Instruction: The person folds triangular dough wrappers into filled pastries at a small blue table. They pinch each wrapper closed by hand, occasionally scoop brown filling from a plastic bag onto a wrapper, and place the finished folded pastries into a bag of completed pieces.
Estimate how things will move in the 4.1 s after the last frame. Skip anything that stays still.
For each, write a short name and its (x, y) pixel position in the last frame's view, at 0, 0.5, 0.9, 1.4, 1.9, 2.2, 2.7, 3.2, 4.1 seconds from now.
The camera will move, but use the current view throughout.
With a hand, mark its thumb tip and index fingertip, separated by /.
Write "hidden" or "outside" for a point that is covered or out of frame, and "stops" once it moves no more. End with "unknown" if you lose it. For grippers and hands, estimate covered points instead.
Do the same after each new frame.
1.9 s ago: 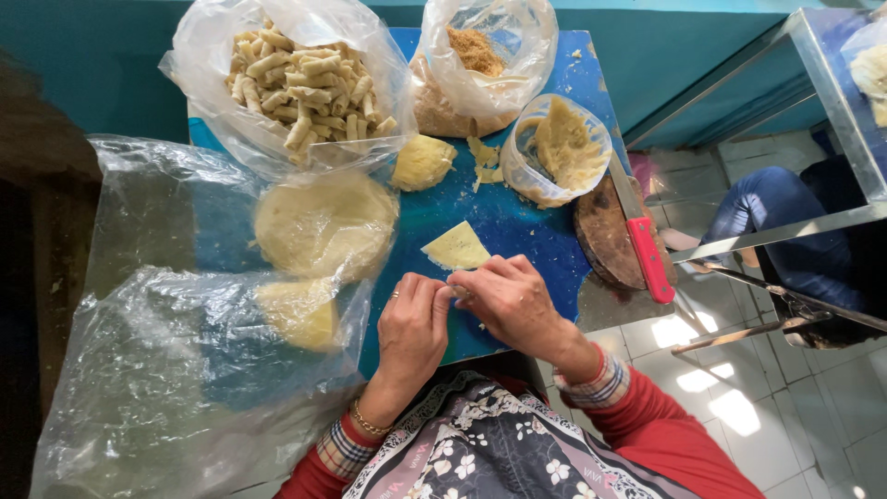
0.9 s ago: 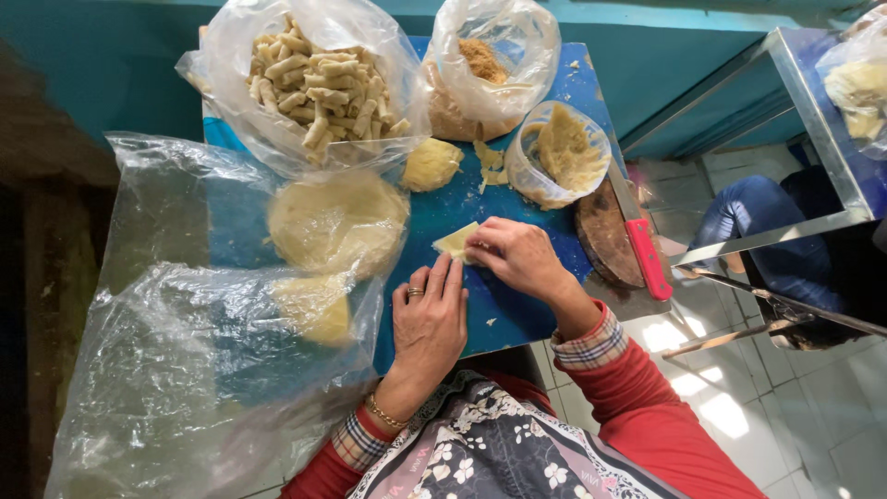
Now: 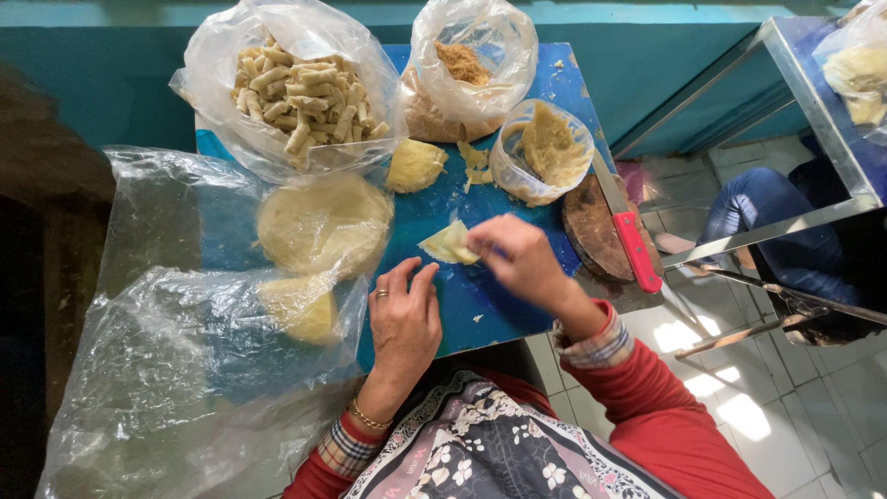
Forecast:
triangular dough wrapper: (455, 247) (455, 266) (464, 278) stops
left hand: (431, 289)/(431, 267) (445, 301)/(445, 278) (441, 300)/(442, 280) (441, 298)/(445, 279) (434, 286)/(442, 258) stops
right hand: (474, 248)/(477, 241) (463, 299)/(452, 273) (550, 196)/(548, 184) (557, 196)/(555, 185) (493, 252)/(462, 239) (478, 267)/(448, 247) (498, 233)/(459, 214) (485, 240)/(458, 219) (515, 180)/(500, 165)

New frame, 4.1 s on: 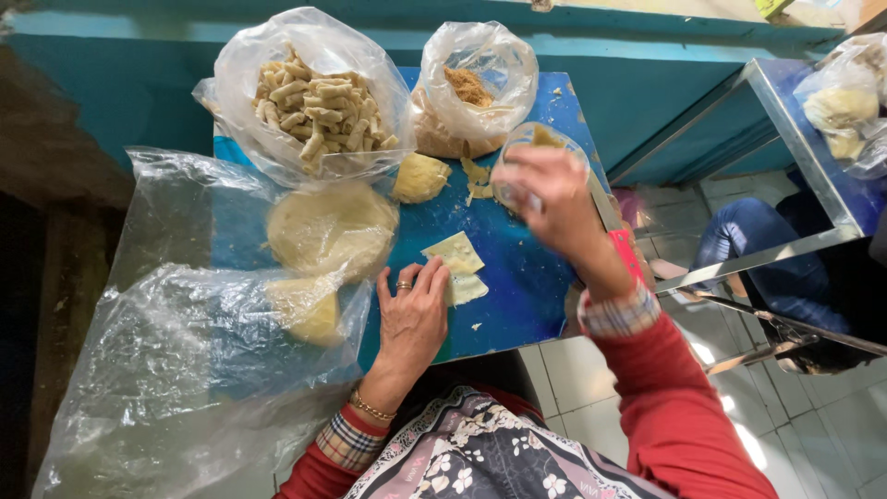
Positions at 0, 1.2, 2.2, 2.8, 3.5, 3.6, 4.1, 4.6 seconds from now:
triangular dough wrapper: (466, 288) (466, 288) (460, 292) (462, 293) (450, 288) (450, 289) (448, 279) (454, 305)
small white plastic spoon: hidden (495, 180) (478, 273) (484, 105) hidden hidden hidden hidden
left hand: (436, 297)/(443, 270) (431, 293)/(433, 277) (430, 310)/(441, 287) (434, 313)/(427, 296) (429, 297)/(426, 293) (432, 297)/(431, 292) (436, 306)/(444, 294) (444, 323)/(447, 320)
right hand: (515, 196)/(501, 182) (525, 174)/(520, 175) (508, 280)/(502, 268) (500, 91)/(505, 97) (470, 297)/(478, 288) (467, 301)/(475, 289) (451, 309)/(450, 291) (457, 327)/(461, 321)

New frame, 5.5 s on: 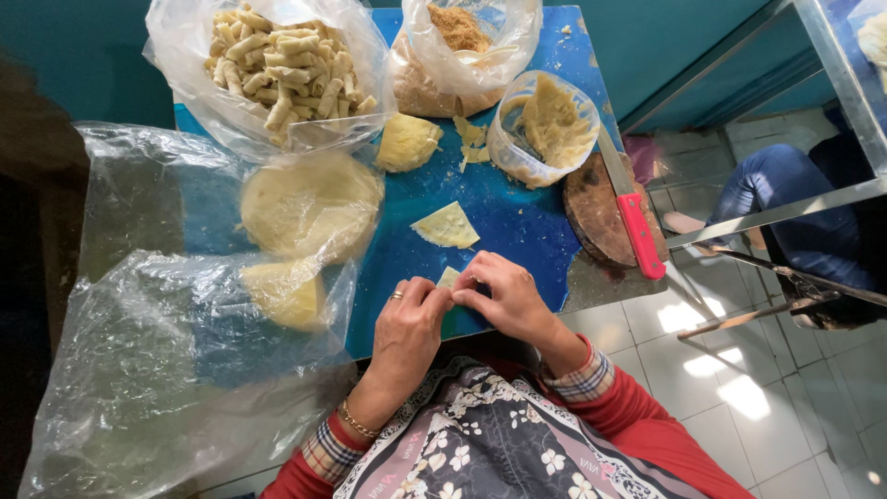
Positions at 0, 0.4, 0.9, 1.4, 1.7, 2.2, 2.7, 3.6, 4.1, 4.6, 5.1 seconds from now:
small white plastic spoon: (474, 57) (474, 57) (474, 57) (474, 57) (474, 57) hidden hidden (518, 59) (472, 222) (470, 229) (496, 59)
left hand: (443, 303)/(446, 301) (440, 293)/(440, 279) (443, 295)/(445, 291) (447, 295)/(445, 291) (440, 291)/(444, 281) (440, 279)/(426, 254) (453, 284)/(448, 271) (453, 264)/(439, 226) (442, 268)/(431, 249) (442, 266)/(433, 243) (440, 259)/(433, 227)
right hand: (459, 294)/(463, 288) (460, 298)/(458, 291) (458, 298)/(463, 291) (465, 298)/(463, 285) (463, 295)/(457, 275) (452, 220)/(447, 217) (481, 16)/(501, 18) (556, 59)/(546, 67) (502, 230)/(499, 221) (516, 237)/(495, 222) (518, 56)/(504, 16)

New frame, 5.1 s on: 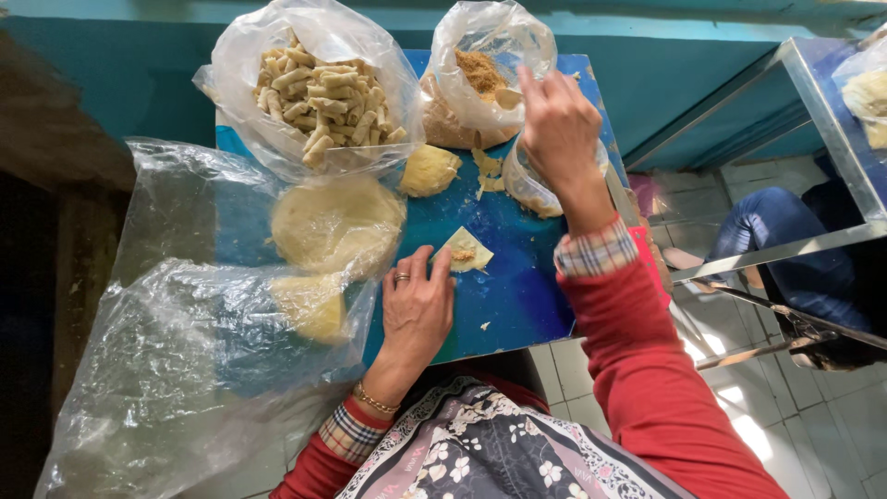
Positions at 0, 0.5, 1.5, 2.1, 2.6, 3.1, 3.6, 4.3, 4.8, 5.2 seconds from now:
triangular dough wrapper: (466, 252) (461, 250) (457, 238) (456, 271) (463, 277) (463, 278) (463, 276) (467, 268) (454, 231) hidden
left hand: (450, 280)/(445, 249) (436, 262)/(429, 261) (438, 258)/(443, 256) (444, 276)/(444, 276) (448, 301)/(452, 293) (453, 293)/(452, 285) (450, 293)/(447, 288) (447, 290)/(454, 274) (435, 284)/(446, 259) (451, 290)/(461, 270)
right hand: (532, 96)/(520, 60) (484, 254)/(493, 248) (458, 264)/(453, 249) (456, 277)/(461, 270) (461, 293)/(464, 287) (462, 293)/(465, 286) (463, 292)/(464, 283) (475, 291)/(467, 268) (467, 237)/(464, 219) (456, 126)/(452, 120)

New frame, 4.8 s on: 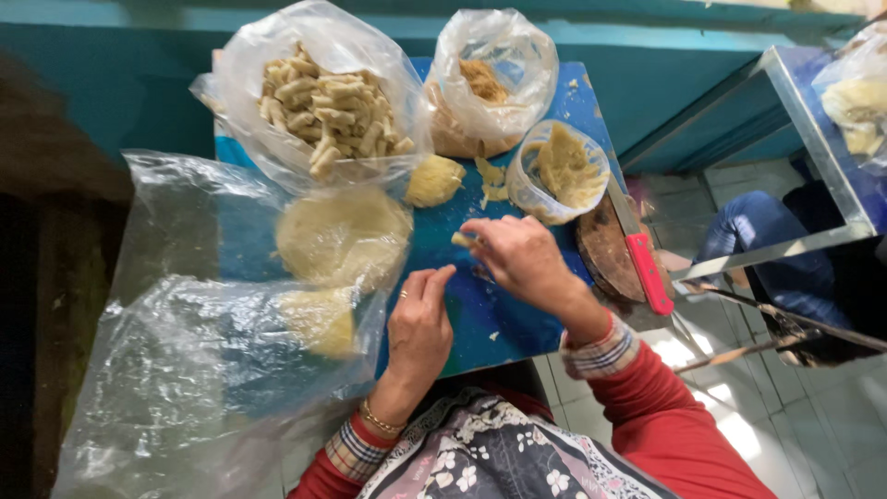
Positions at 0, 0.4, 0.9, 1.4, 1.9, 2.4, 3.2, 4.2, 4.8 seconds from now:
stack of triangular dough wrappers: (434, 180) (434, 180) (435, 185) (438, 144) (453, 235) (439, 256) (445, 273) (433, 284) (448, 293)
left hand: (437, 293)/(449, 267) (454, 299)/(465, 279) (453, 298)/(464, 275) (439, 285)/(449, 266) (439, 264)/(437, 245) (432, 270)/(434, 262) (445, 291)/(442, 281) (434, 299)/(427, 285) (452, 307)/(446, 301)
right hand: (469, 245)/(466, 228) (458, 135)/(455, 129) (443, 185)/(442, 178) (441, 141)/(438, 147) (466, 224)/(457, 223) (459, 271)/(454, 252) (462, 294)/(464, 279) (474, 297)/(475, 279) (487, 287)/(478, 283)

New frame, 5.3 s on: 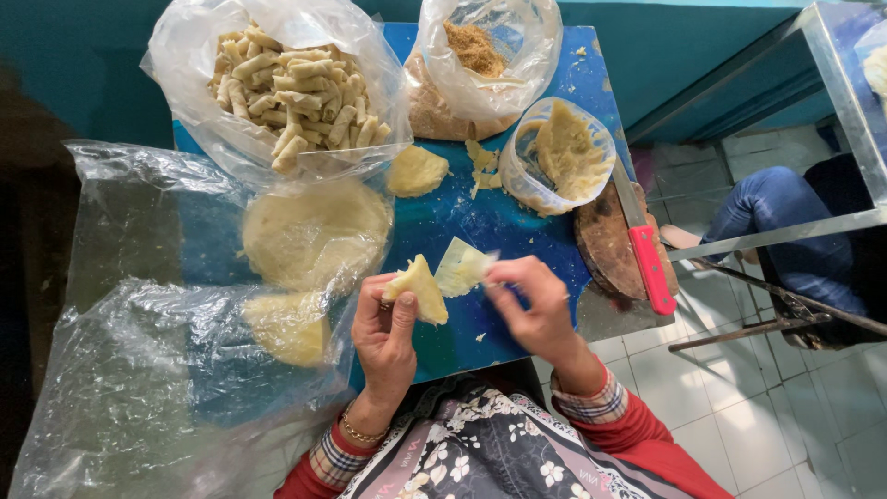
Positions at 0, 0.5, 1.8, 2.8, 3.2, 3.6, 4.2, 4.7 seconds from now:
stack of triangular dough wrappers: (417, 288) (428, 291) (417, 296) (448, 295) (427, 295) (419, 293) (444, 294) (431, 302)
triangular dough wrapper: hidden hidden (475, 295) (473, 318) stops
triangular dough wrapper: hidden hidden hidden hidden (471, 295) (516, 283) (506, 316) (524, 278)
left hand: (408, 296)/(409, 289) (421, 297)/(420, 292) (420, 303)/(411, 289) (456, 309)/(448, 301) (438, 305)/(430, 290) (426, 301)/(417, 285) (449, 301)/(449, 291) (439, 301)/(433, 292)
right hand: (493, 287)/(498, 280) (470, 313)/(472, 296) (489, 319)/(486, 307) (480, 299)/(472, 298) (497, 285)/(488, 276) (542, 273)/(538, 263) (541, 286)/(535, 279) (549, 267)/(546, 257)

